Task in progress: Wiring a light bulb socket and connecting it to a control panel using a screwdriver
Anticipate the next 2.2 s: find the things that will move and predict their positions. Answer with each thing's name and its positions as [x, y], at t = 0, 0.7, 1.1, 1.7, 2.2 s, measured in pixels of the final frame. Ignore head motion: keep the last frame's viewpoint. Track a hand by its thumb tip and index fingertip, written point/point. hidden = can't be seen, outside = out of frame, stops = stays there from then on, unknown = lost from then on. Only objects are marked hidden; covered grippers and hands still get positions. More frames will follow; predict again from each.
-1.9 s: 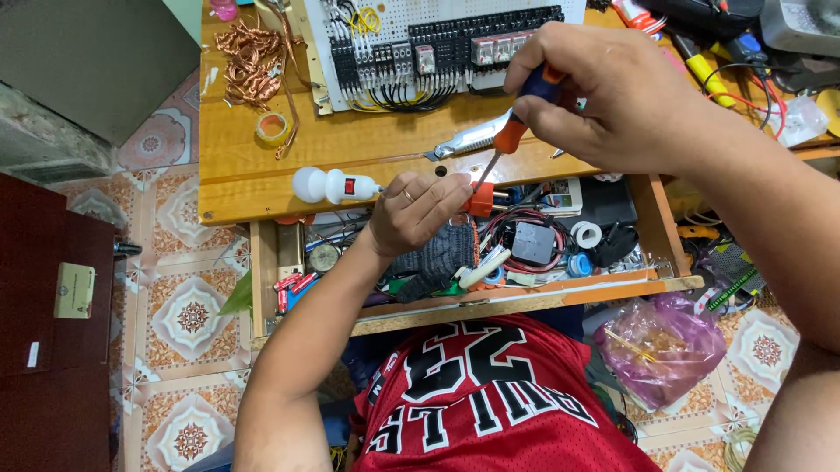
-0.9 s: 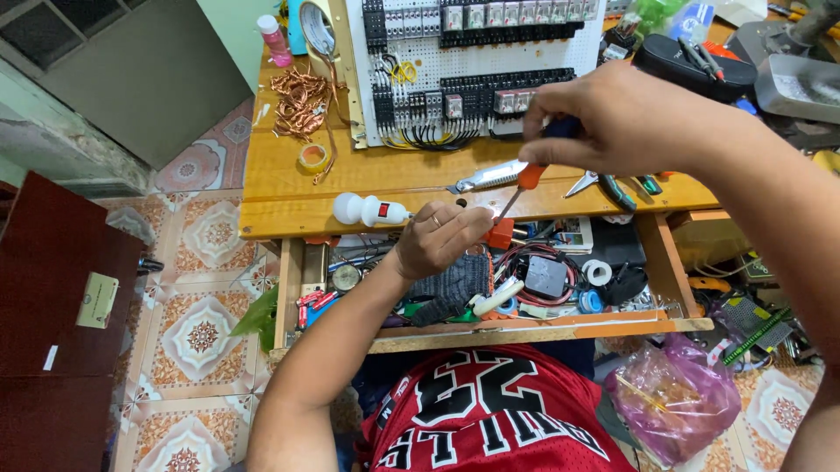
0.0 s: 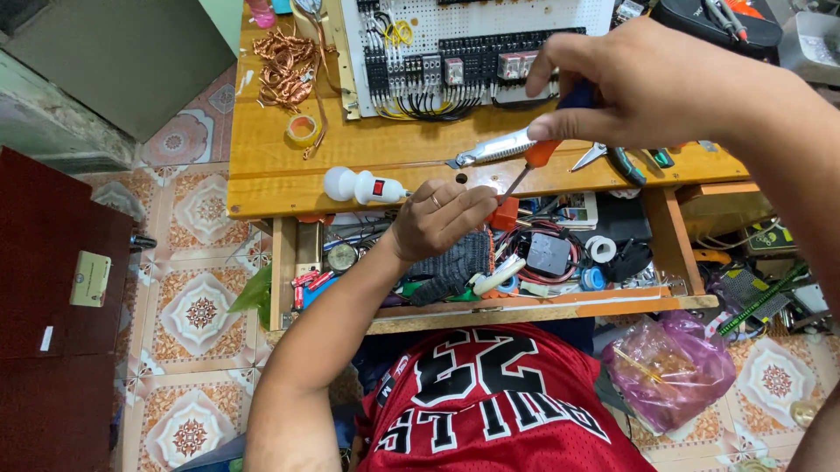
white bulb socket with flexible neck and orange plug: [396, 191] [399, 192] [398, 192] [405, 190] [435, 196]
blue and orange screwdriver: [546, 147] [536, 153] [538, 161] [539, 176] [587, 202]
left hand: [482, 207]/[492, 201] [483, 210]/[494, 207] [488, 211]/[487, 210] [498, 218]/[492, 224] [512, 244]/[517, 247]
right hand: [545, 145]/[532, 90] [541, 146]/[528, 109] [529, 160]/[530, 110] [542, 187]/[538, 142] [605, 212]/[591, 191]

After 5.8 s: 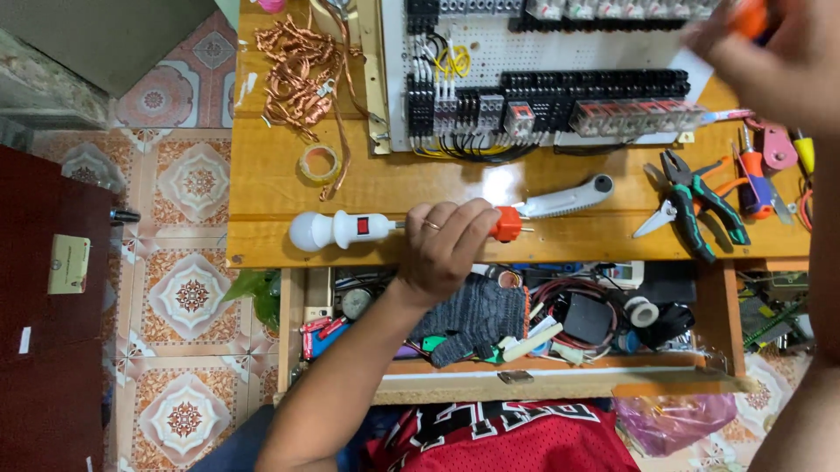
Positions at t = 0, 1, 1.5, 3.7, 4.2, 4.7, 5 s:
white bulb socket with flexible neck and orange plug: [386, 227] [397, 218] [396, 207] [371, 209] [371, 210] [367, 233] [452, 194]
blue and orange screwdriver: [748, 18] [592, 224] [583, 221] hidden hidden hidden [768, 161]
left hand: [489, 220]/[495, 215] [502, 246]/[513, 237] [501, 243]/[499, 248] [473, 219]/[482, 209] [476, 224]/[481, 209] [479, 194]/[475, 180] [469, 197]/[461, 166]
right hand: [669, 65]/[717, 69] [590, 234]/[575, 213] [603, 226]/[568, 217] unknown

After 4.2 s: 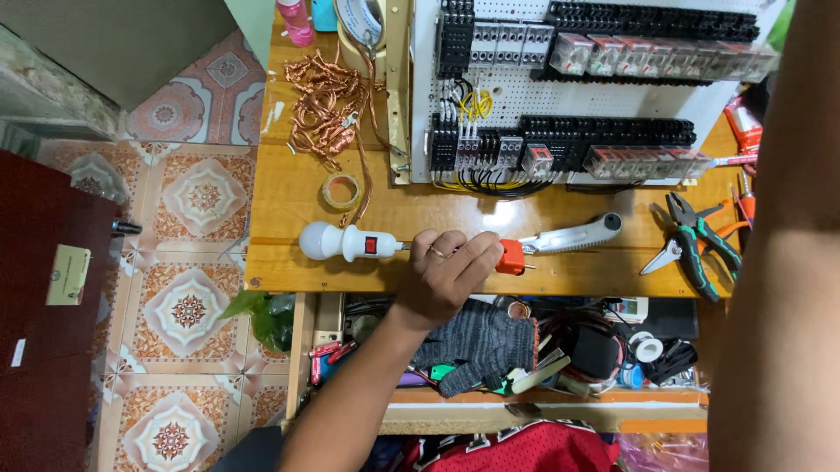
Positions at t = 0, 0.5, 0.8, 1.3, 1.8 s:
white bulb socket with flexible neck and orange plug: [392, 245] [390, 270] [474, 235] [504, 290] [561, 360]
blue and orange screwdriver: hidden hidden [766, 208] [758, 217] outside
left hand: [496, 264]/[500, 248] [501, 236]/[499, 224] [491, 238]/[484, 209] [533, 303]/[518, 277] [579, 372]/[571, 344]

